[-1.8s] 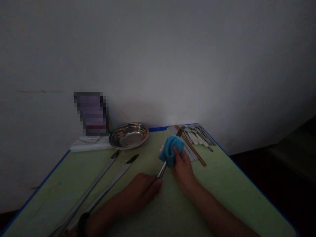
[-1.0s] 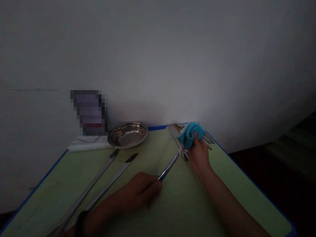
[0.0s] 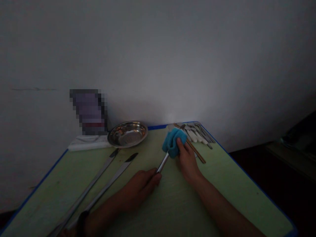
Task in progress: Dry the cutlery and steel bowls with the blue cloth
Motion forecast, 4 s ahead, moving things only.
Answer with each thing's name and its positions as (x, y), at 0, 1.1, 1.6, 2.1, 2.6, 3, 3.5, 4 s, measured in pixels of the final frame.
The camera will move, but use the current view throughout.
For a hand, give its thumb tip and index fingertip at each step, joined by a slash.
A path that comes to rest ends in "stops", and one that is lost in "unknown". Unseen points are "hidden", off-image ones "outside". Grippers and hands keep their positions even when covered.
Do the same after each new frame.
blue cloth: (174, 142) (169, 127) (162, 138) (159, 143) (157, 148) (162, 120) (158, 124) (170, 115)
steel table knife: (167, 157) (163, 148) (160, 152) (159, 147) (159, 150) (159, 142) (156, 144) (163, 141)
left hand: (162, 176)/(158, 186) (158, 169)/(157, 180) (158, 171)/(159, 178) (158, 169)/(158, 177) (158, 171)/(158, 179) (157, 168)/(156, 180) (152, 166)/(157, 167) (154, 166)/(159, 173)
right hand: (178, 139)/(172, 141) (173, 122)/(167, 125) (166, 132)/(163, 139) (161, 139)/(159, 146) (160, 144)/(156, 152) (165, 116)/(160, 121) (162, 119)/(158, 124) (174, 107)/(165, 107)

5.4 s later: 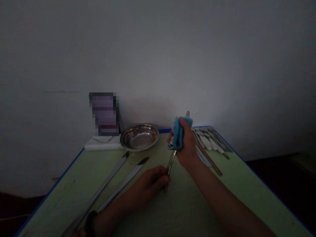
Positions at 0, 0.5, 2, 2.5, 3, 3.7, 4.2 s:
blue cloth: (181, 132) (179, 133) (181, 127) (188, 132) (194, 138) (184, 148) (197, 143)
steel table knife: (175, 151) (173, 149) (171, 149) (167, 150) (180, 158) (179, 157) (185, 161)
left hand: (169, 178)/(166, 189) (166, 172)/(165, 180) (161, 164)/(160, 181) (161, 161)/(158, 179) (167, 173)/(158, 192) (168, 178)/(167, 190) (170, 186)/(172, 196)
right hand: (181, 118)/(176, 130) (180, 119)/(176, 129) (192, 117)/(186, 120) unknown

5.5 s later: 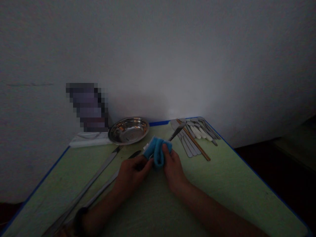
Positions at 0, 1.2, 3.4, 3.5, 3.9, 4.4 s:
blue cloth: (157, 151) hidden (161, 169) (161, 170) (161, 167) (207, 132)
steel table knife: (162, 145) (181, 153) (128, 145) (121, 143) (114, 140) (171, 140)
left hand: (153, 160)/(147, 172) (164, 183)/(158, 194) (121, 128)/(119, 141) (113, 122)/(111, 136) (131, 133)/(133, 133) (173, 149)/(169, 144)

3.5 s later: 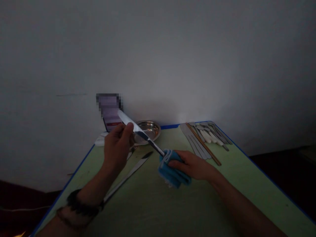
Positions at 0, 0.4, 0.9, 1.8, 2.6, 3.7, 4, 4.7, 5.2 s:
blue cloth: (173, 169) (173, 166) (217, 136) (216, 139) (213, 140) (172, 154) (173, 155) (179, 151) (181, 149)
steel table knife: (149, 140) (142, 138) (184, 141) (200, 138) (201, 141) (184, 139) stops
steel table knife: (126, 178) (126, 178) (126, 178) (126, 178) (126, 178) (108, 184) (113, 189) (135, 184) (151, 181)
left hand: (133, 125)/(131, 136) (148, 134)/(149, 134) (184, 151)/(180, 146) (193, 143)/(186, 137) (192, 145)/(188, 135) (126, 179)/(126, 169) (125, 186)/(123, 188) unknown
right hand: (169, 163)/(171, 167) (170, 160)/(173, 164) (217, 130)/(215, 138) (218, 131)/(216, 139) (216, 132)/(214, 140) (177, 141)/(167, 144) (180, 141)/(171, 145) (188, 140)/(181, 140) (190, 137)/(181, 138)

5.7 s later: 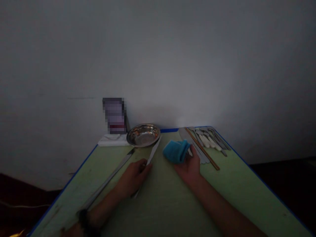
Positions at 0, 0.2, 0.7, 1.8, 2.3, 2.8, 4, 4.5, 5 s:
blue cloth: (176, 151) (167, 157) (173, 149) (187, 142) (169, 156) hidden (188, 169) (181, 174) (169, 179)
steel table knife: (148, 164) (150, 169) (166, 162) (177, 158) (169, 158) (172, 159) (159, 158) (168, 168) (163, 174)
left hand: (152, 164)/(150, 172) (152, 169)/(151, 177) (157, 180)/(157, 184) (160, 182)/(162, 186) (160, 178)/(161, 183) (161, 181)/(162, 186) (141, 149)/(145, 153) (144, 162)/(147, 164) (154, 173)/(156, 176)
right hand: (189, 145)/(182, 144) (174, 150)/(170, 150) (175, 144)/(174, 144) (192, 137)/(189, 140) (174, 148)/(171, 155) unknown

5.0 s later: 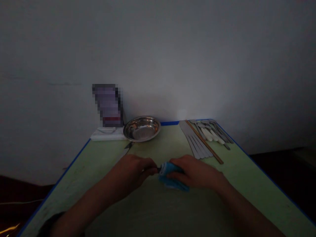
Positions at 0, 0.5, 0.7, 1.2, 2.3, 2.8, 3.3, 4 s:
blue cloth: (172, 176) (195, 162) (194, 163) (172, 178) (175, 175) (180, 146) (186, 142) (196, 139)
steel table knife: (165, 170) (177, 155) (176, 156) (169, 173) (173, 169) (176, 163) (180, 158) (184, 160)
left hand: (156, 170)/(157, 173) (133, 149)/(134, 151) (135, 150)/(134, 154) (159, 167)/(159, 171) (150, 150)/(148, 152) (177, 183)/(173, 197) (173, 182)/(169, 197) (173, 184)/(168, 199)
right hand: (169, 177)/(172, 176) (190, 162)/(192, 166) (189, 162)/(195, 167) (167, 178)/(173, 179) (169, 173)/(170, 175) (185, 136)/(180, 136) (193, 137)/(184, 147) (201, 132)/(195, 137)

